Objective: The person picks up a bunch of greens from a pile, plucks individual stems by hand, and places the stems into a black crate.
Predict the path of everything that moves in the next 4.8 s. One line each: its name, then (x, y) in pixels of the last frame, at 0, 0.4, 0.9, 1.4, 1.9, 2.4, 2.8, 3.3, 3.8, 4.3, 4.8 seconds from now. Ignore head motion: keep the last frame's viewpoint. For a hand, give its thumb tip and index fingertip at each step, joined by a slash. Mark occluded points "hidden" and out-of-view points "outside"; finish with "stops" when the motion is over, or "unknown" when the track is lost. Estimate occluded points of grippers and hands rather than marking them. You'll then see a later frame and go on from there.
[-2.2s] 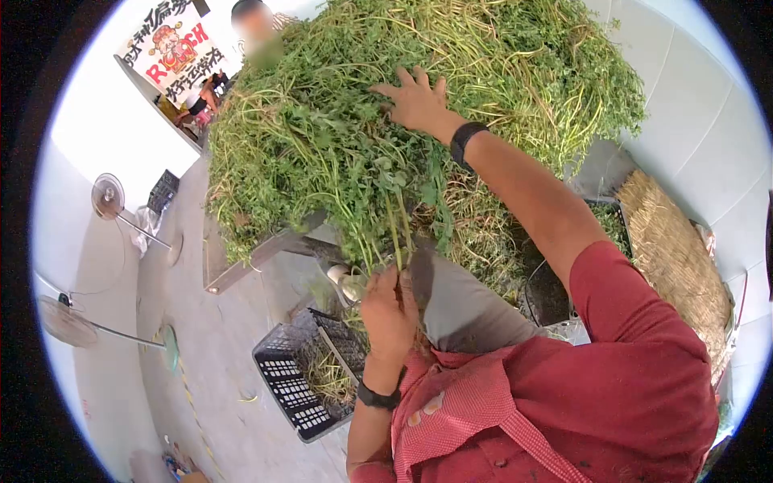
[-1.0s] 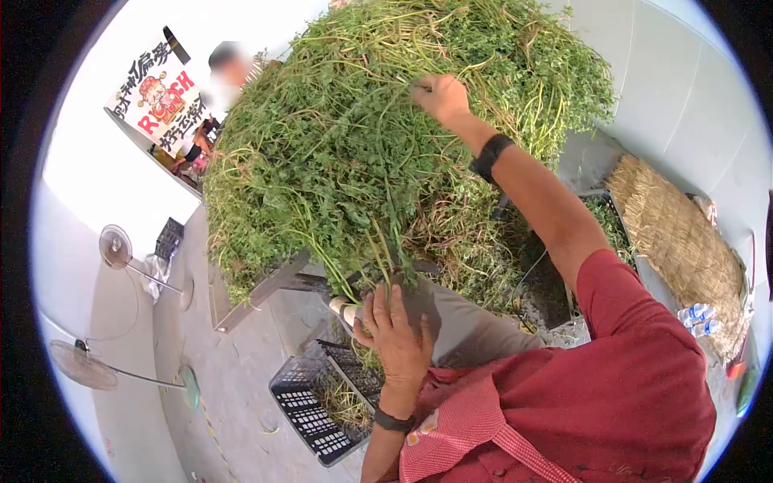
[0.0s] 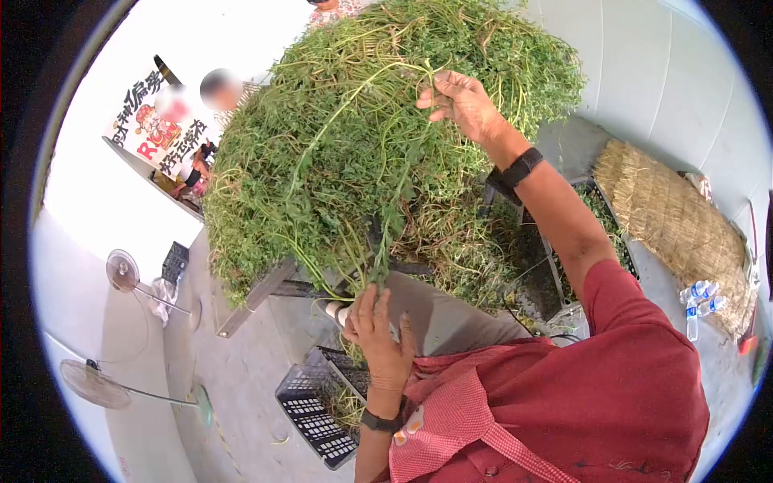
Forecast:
long leafy green stem: (408, 72) (427, 82) (466, 123) (489, 149) (475, 174) (462, 182) (438, 194) (455, 281) (455, 316) hidden hidden
left hand: (402, 318)/(386, 292) (404, 325)/(389, 299) (407, 340)/(396, 319) (415, 346)/(407, 325) (416, 349)/(411, 329) (418, 348)/(414, 329) (418, 348)/(414, 329) (436, 292)/(438, 263) (427, 303)/(423, 294) (266, 330)/(271, 318) (276, 343)/(283, 334)
right hand: (436, 78)/(430, 81) (459, 89)/(451, 92) (501, 131)/(493, 133) (522, 139)/(506, 149) (524, 188)/(521, 190) (479, 189)/(481, 181) (444, 204)/(453, 208) (463, 279)/(470, 268) (471, 322)/(478, 309) (443, 215)/(444, 206) (372, 261)/(383, 269)

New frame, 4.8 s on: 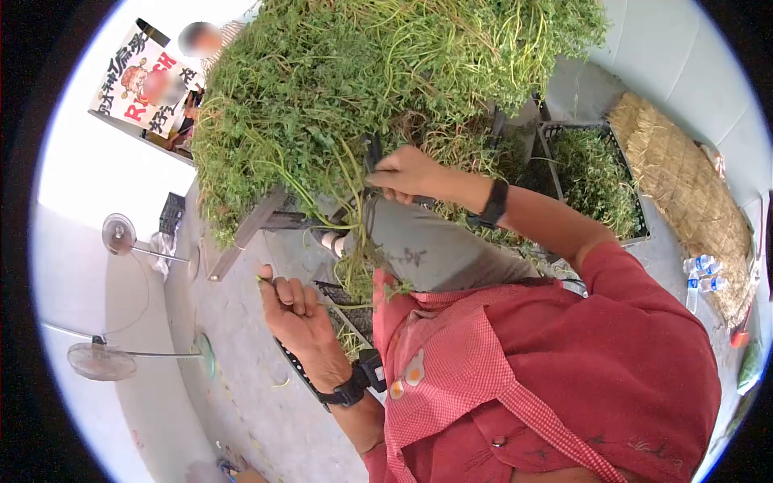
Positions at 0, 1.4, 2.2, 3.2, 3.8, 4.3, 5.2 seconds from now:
thick branched green stalk: (358, 196) (372, 215) (397, 200) (398, 209) (364, 211) (390, 203) (399, 194)
bunch of plucked green stems: (332, 290) (359, 258) (375, 259) (398, 261) (389, 293) (363, 301) (394, 281)
left hand: (261, 283)/(269, 271) (347, 234)/(342, 233) (362, 231)/(373, 232) (398, 234)/(414, 233) (343, 252)/(354, 258) (313, 274)/(333, 269) (393, 239)/(406, 232)
right hand: (371, 183)/(384, 193) (369, 212)/(375, 223) (409, 157)/(399, 174) (405, 189)/(401, 195) (398, 179)/(403, 193) (389, 169)/(394, 179) (384, 183)/(391, 188)

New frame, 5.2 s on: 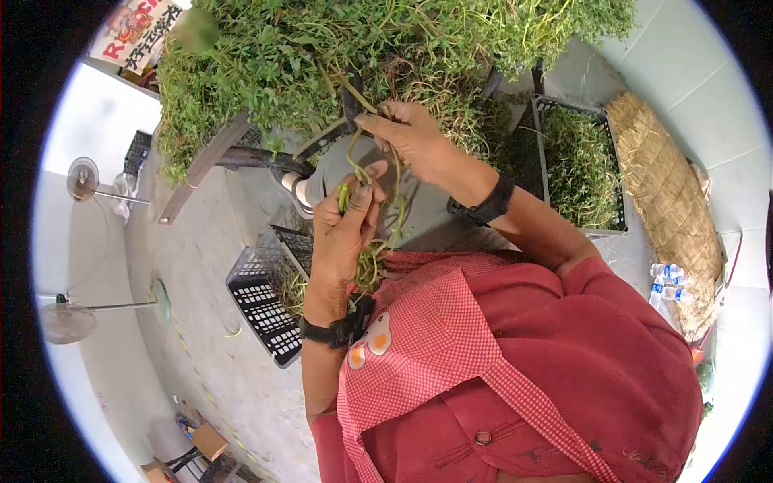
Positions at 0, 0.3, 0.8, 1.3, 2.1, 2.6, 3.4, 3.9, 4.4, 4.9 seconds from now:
thick branched green stalk: (380, 133) (365, 155) (402, 140) (419, 139) (416, 131) (410, 135) (447, 99) (457, 110) hidden hidden
bunch of plucked green stems: (360, 235) (339, 239) (313, 257) (371, 243) (373, 248) (386, 243) (340, 247) (346, 253) (321, 261) (302, 251)
left hand: (365, 185)/(381, 179) (311, 182)/(317, 184) (284, 212)/(292, 211) (393, 232)/(403, 212) (380, 210)/(383, 222) (442, 233)/(433, 233) (319, 203)/(326, 213) (334, 204)/(327, 217) (256, 223)/(274, 208) (227, 231)/(243, 211)
right hand: (362, 118)/(370, 127) (345, 158)/(363, 157) (404, 118)/(398, 135) (417, 98)/(409, 125) (414, 97)/(405, 115) (412, 101)/(405, 127) (496, 122)/(486, 136) (503, 135)/(493, 135) (507, 146)/(498, 152) (419, 90)/(421, 83)

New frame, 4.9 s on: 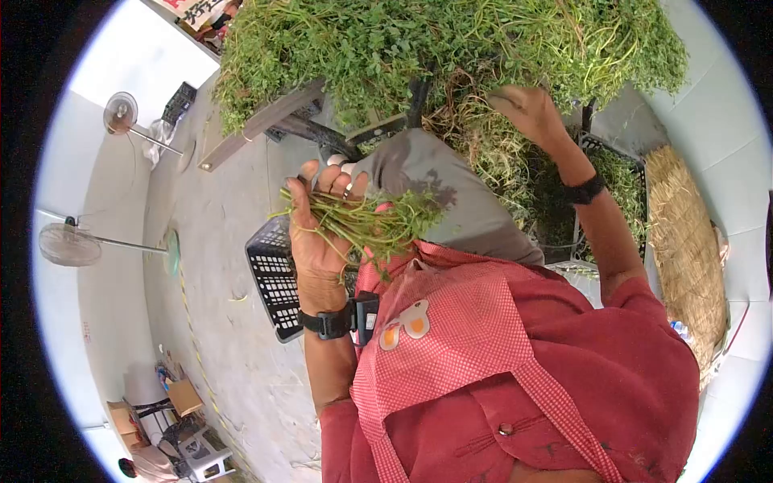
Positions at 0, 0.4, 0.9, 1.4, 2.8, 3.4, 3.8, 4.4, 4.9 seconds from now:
bunch of plucked green stems: (360, 221) (350, 211) (362, 214) (357, 220) (330, 215) (325, 231) (329, 229) (338, 230) (344, 240)
left hand: (289, 183)/(311, 168) (306, 175)/(335, 162) (284, 189)/(307, 176) (304, 182)/(332, 167) (244, 206)/(263, 204) (246, 216)/(264, 219) (237, 208)/(252, 207) (276, 193)/(294, 186) (286, 189)/(321, 176)
right hand: (493, 102)/(494, 96) (365, 229)/(368, 213) (445, 159)/(428, 153) (375, 199)/(368, 182) (371, 247)/(374, 244) (386, 221)/(388, 215) (417, 108)/(397, 110) (357, 240)/(363, 211) (355, 193)/(361, 198)

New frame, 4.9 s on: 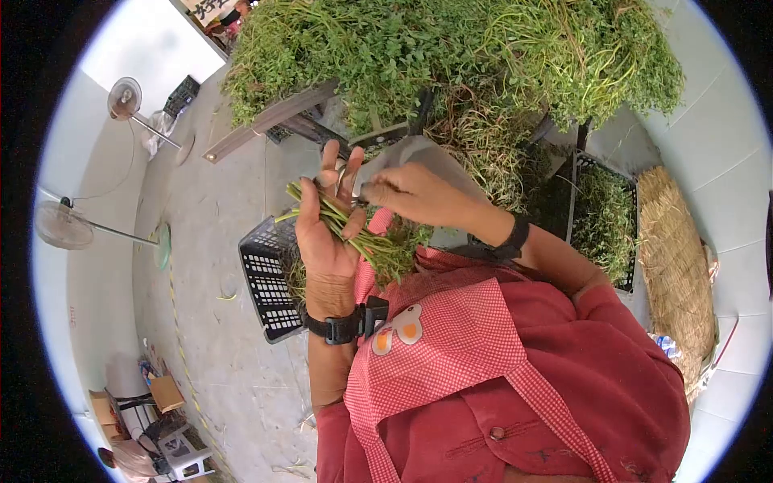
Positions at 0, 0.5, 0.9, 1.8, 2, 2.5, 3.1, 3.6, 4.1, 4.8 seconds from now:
bunch of plucked green stems: (353, 232) (386, 236) (358, 228) (380, 229) (381, 229) (371, 229) (371, 227) (376, 237) (381, 224) (389, 239)
left hand: (299, 179)/(336, 169) (332, 171)/(350, 191) (284, 185)/(295, 197) (325, 173)/(347, 193) (323, 175)/(345, 191) (304, 180)/(329, 193) (311, 176)/(336, 189) (307, 179)/(330, 194) (319, 173)/(344, 189) (318, 177)/(342, 198)
right hand: (366, 189)/(369, 195) (404, 200)/(404, 192) (578, 151)/(585, 133) (393, 191)/(392, 183) (402, 172)/(397, 171) (404, 209)/(403, 195) (400, 198)/(395, 182) (417, 164)/(406, 165) (407, 230)/(384, 214) (430, 152)/(427, 143)

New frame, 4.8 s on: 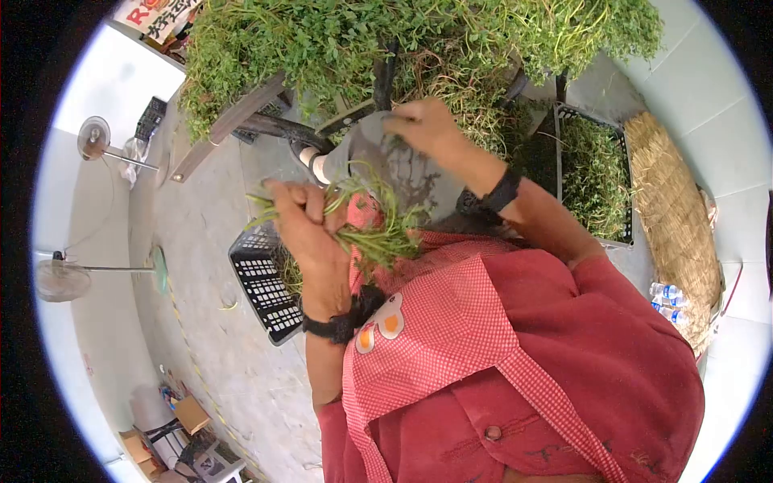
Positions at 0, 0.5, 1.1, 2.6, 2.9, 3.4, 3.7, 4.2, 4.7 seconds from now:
bunch of plucked green stems: (356, 232) (340, 229) (348, 229) (325, 228) (338, 218) (354, 226) (354, 227) (359, 227) (336, 199)
left hand: (270, 181)/(299, 198) (254, 188)/(280, 199) (273, 181)/(297, 193) (238, 204)/(258, 213) (259, 185)/(276, 204) (265, 183)/(272, 212) (268, 183)/(276, 211) (280, 181)/(282, 212) (255, 181)/(260, 198)
right hand: (391, 128)/(387, 119) (365, 164)/(370, 166) (358, 189)/(363, 176) (355, 218)/(351, 203) (339, 176)/(351, 159) (390, 136)/(381, 134) (360, 209)/(354, 195) (509, 80)/(515, 79) (447, 183)/(435, 187)

